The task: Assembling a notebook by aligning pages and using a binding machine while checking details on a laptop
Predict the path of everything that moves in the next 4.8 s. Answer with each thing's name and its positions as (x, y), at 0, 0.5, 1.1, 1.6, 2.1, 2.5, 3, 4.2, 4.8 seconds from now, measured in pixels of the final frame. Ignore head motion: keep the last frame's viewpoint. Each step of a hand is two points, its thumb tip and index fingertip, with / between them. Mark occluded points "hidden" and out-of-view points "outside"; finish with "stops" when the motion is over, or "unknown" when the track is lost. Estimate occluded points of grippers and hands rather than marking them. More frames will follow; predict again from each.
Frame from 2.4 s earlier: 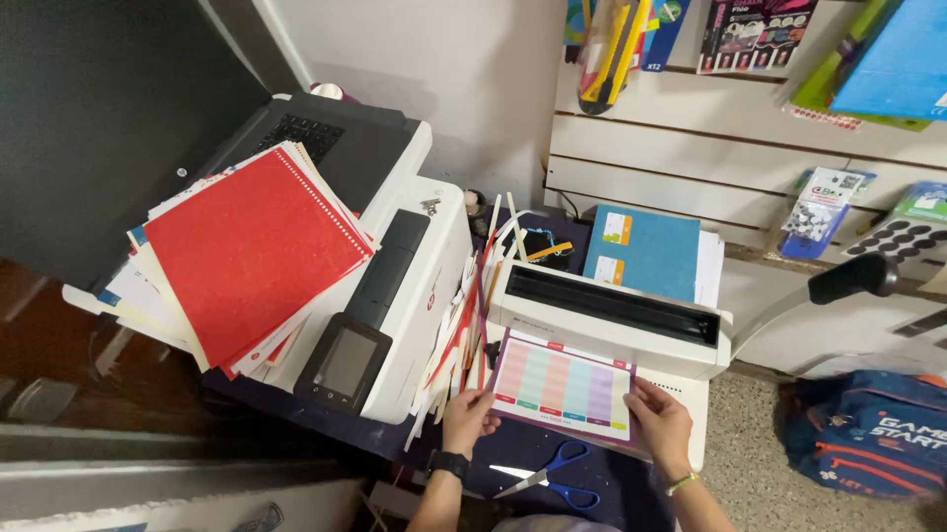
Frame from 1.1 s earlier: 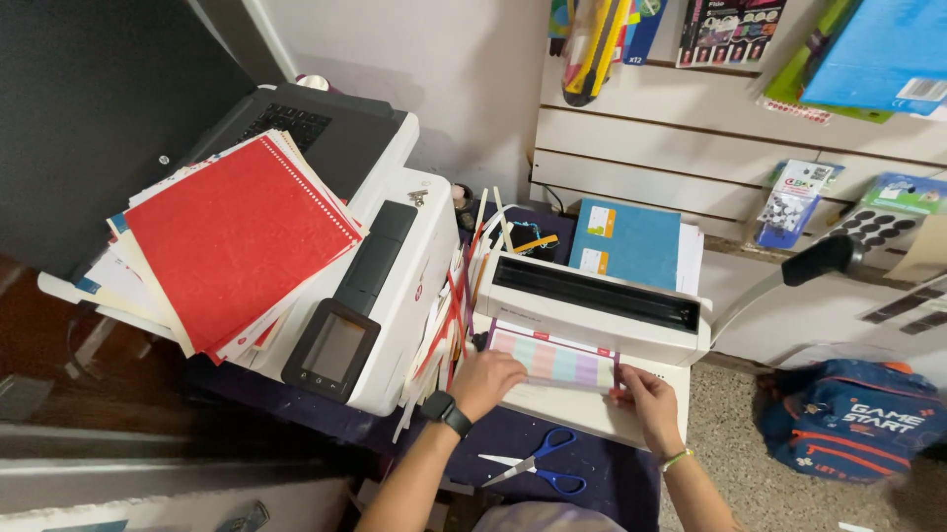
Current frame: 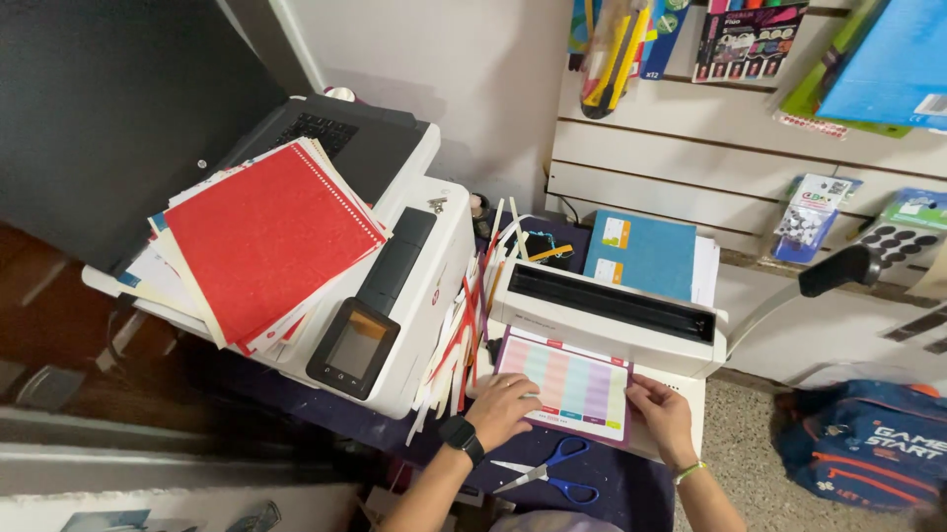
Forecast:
purple-bordered timetable sheet: (564, 386) (556, 388) (552, 387) (556, 388) (556, 387) (555, 386) (555, 386) (558, 383) (555, 409)
binding machine lever with black grip: (839, 270) (839, 270) (839, 270) (839, 270) (826, 268) (844, 327) (769, 488) (823, 268) (832, 281)
left hand: (529, 429)/(539, 409) (521, 426)/(531, 406) (547, 434)/(554, 416) (524, 428)/(543, 410) (530, 430)/(538, 403) (555, 339)/(561, 273) (558, 331)/(557, 271) (540, 419)/(557, 415) (546, 459)/(554, 454)
right hand: (629, 389)/(630, 377) (698, 345)/(691, 329) (618, 404)/(628, 378) (624, 390)/(626, 360) (782, 280)/(806, 276) (811, 326)/(812, 339) (754, 472)/(754, 468) (810, 250)/(853, 209) (645, 457)/(617, 452)

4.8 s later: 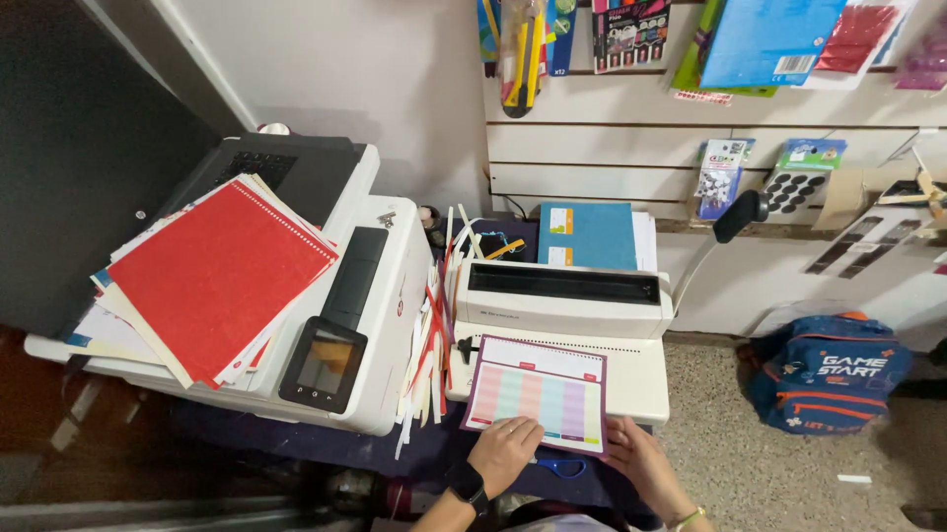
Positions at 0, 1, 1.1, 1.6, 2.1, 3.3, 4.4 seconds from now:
purple-bordered timetable sheet: (537, 395) (412, 273) (328, 253) (219, 248) (201, 266) stops
teal Fichas booklet: (587, 236) (587, 236) (587, 236) (587, 236) (587, 236) (591, 239) (548, 226)
left hand: (534, 438)/(540, 432) (405, 368)/(388, 355) (298, 360)/(277, 358) (143, 310)/(51, 296) (198, 340)/(144, 330) (573, 257)/(572, 251) (572, 212)/(551, 215)
right hand: (624, 418)/(599, 420) (481, 337)/(477, 326) (454, 333)/(440, 315) (473, 361)/(462, 351) (569, 386)/(555, 381) (640, 233)/(629, 237) (596, 224)/(583, 220)

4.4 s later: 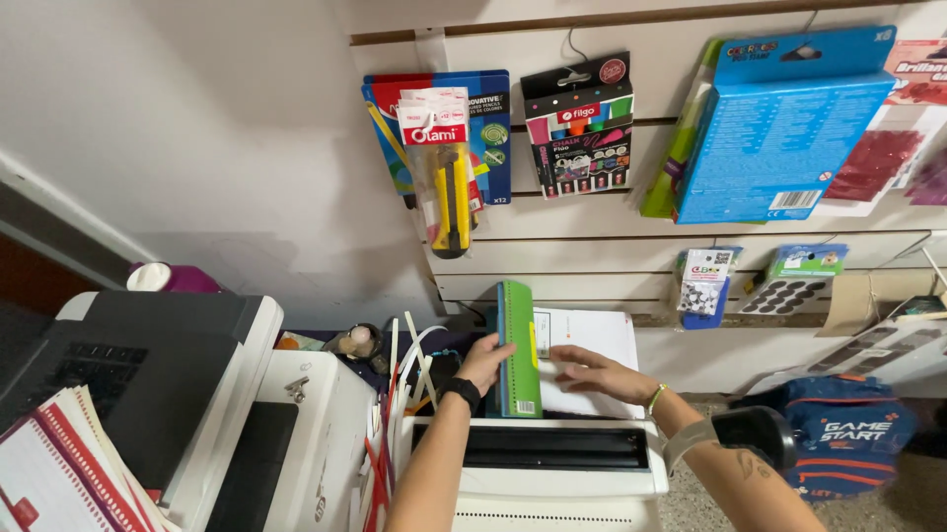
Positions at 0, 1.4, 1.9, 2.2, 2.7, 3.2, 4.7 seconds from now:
teal Fichas booklet: (506, 350) (522, 356) (530, 353) (531, 354) (532, 352) (531, 353) (537, 357)
white and pink booklet pages: (522, 350) (572, 353) (572, 351) (573, 349) (574, 348) (574, 349) (581, 354)
left hand: (532, 339)/(510, 330) (552, 349)/(529, 342) (559, 347)/(534, 346) (559, 347)/(534, 346) (560, 345)/(536, 345) (559, 348)/(537, 346) (541, 354)/(535, 358)
right hand: (559, 368)/(546, 351) (559, 360)/(555, 355) (552, 370)/(560, 375) (553, 369)/(560, 375) (554, 370)/(557, 375) (559, 366)/(563, 376) (577, 362)/(566, 361)

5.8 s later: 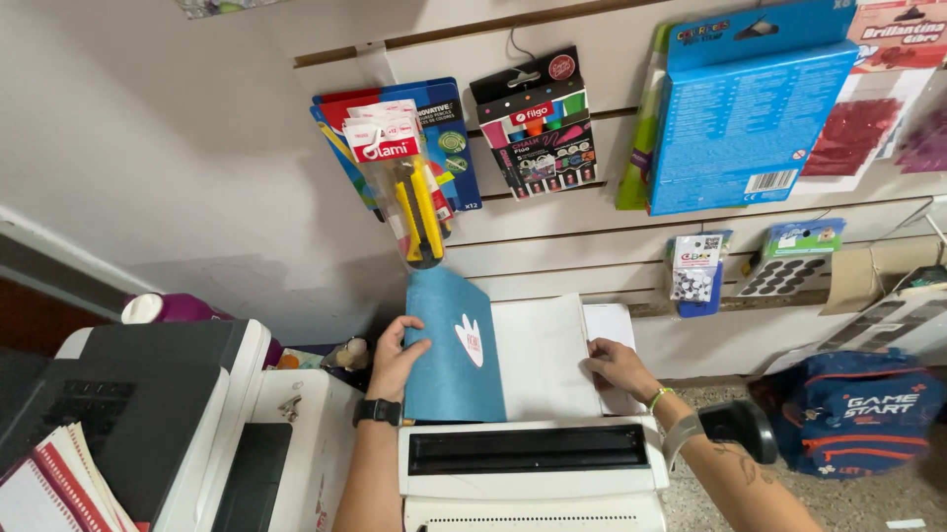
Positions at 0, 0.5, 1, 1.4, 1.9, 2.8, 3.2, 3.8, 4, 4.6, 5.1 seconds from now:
purple-bordered timetable sheet: (30, 499) (30, 499) (30, 499) (30, 499) (30, 499) (30, 499) (30, 499) (30, 499) (100, 516) (110, 497) (63, 483)
stack of punched pages with red cover: (77, 480) (77, 480) (77, 480) (77, 480) (77, 480) (77, 480) (77, 480) (77, 480) outside outside outside
teal Fichas booklet: (451, 347) (385, 405) outside outside outside (544, 521) outside hidden hidden hidden hidden
white and pink booklet pages: (545, 358) (516, 384) stops
left hand: (428, 342)/(422, 324) (384, 366)/(368, 354) outside/(386, 521) outside/(452, 518) outside/(479, 519) outside outside outside outside outside outside
right hand: (589, 360)/(590, 358) (630, 359)/(630, 357) (666, 507)/(594, 498) (571, 531)/(571, 487) (565, 526)/(561, 492) (601, 496)/(621, 466) (590, 479)/(609, 438) outside outside outside outside

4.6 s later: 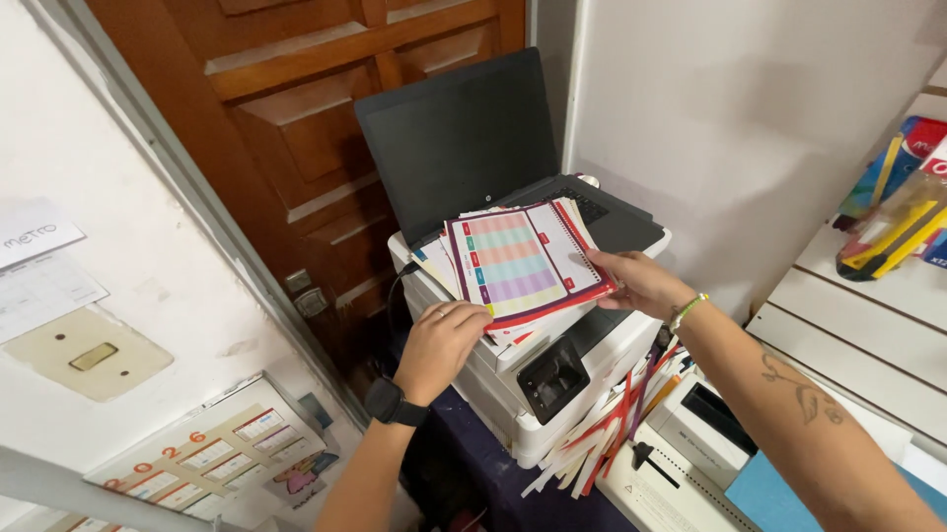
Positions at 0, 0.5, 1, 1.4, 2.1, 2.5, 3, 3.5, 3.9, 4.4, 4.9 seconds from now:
purple-bordered timetable sheet: (522, 262) (532, 235) (525, 161) (548, 192) (517, 209) (503, 222) (506, 226) (513, 238) (514, 240) (508, 225) (500, 224)
stack of punched pages with red cover: (528, 300) (535, 262) (503, 192) (525, 207) (509, 216) (505, 213) (506, 217) (512, 227) (514, 233) (510, 218) (503, 217)
left hand: (482, 327)/(490, 322) (482, 328)/(487, 298) (493, 241)/(477, 212) (478, 248)/(470, 222) (487, 235)/(447, 198) (477, 239)/(454, 212) (470, 240)/(458, 222) (480, 241)/(453, 213) (479, 247)/(456, 219) (489, 241)/(448, 205) (480, 239)/(450, 207)
right hand: (584, 251)/(589, 268) (579, 249)/(575, 232) (615, 218)/(609, 201) (583, 219)/(586, 200) (560, 219)/(588, 157) (562, 217)/(570, 178) (545, 166)/(584, 71) (468, 234)/(457, 157) (437, 191)/(424, 103) (631, 180)/(581, 160) (587, 195)/(582, 169)

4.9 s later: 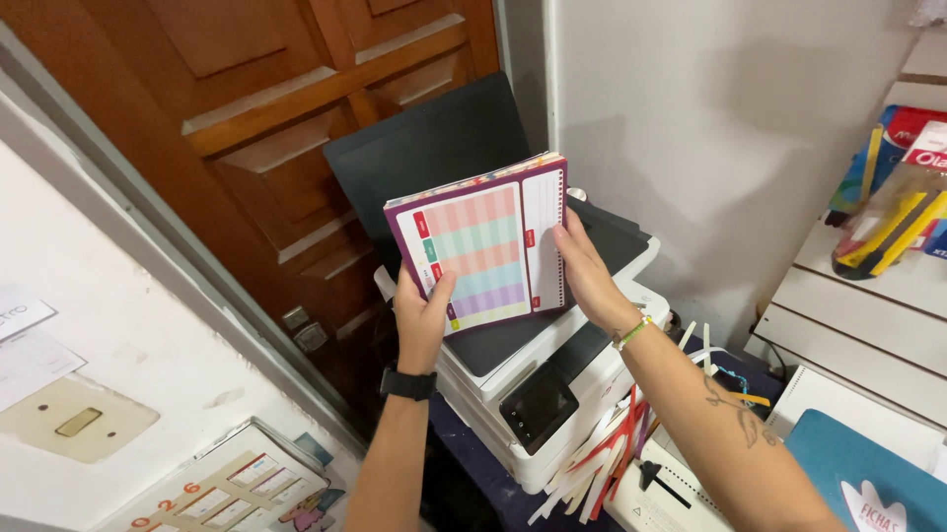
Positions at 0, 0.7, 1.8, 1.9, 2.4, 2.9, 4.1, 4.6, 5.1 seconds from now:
purple-bordered timetable sheet: (481, 251) (482, 239) (483, 245) (483, 244) (480, 241) (463, 245) (382, 318) (466, 263) (474, 264)
stack of punched pages with red cover: (481, 245) (483, 235) (484, 239) (483, 238) (480, 236) (464, 241) (379, 303) (465, 257) (473, 258)
left hand: (453, 273)/(423, 243) (448, 261)/(417, 229) (449, 258)/(414, 223) (448, 260)/(417, 226) (440, 261)/(426, 234) (421, 273)/(404, 248) (353, 351)/(327, 324) (428, 281)/(400, 253) (443, 314)/(420, 289)
right hand: (551, 223)/(549, 195) (549, 227)/(536, 213) (533, 232)/(546, 183) (534, 232)/(545, 186) (545, 227)/(536, 202) (538, 230)/(532, 207) (501, 292)/(482, 262) (539, 234)/(527, 204) (543, 263)/(532, 235)

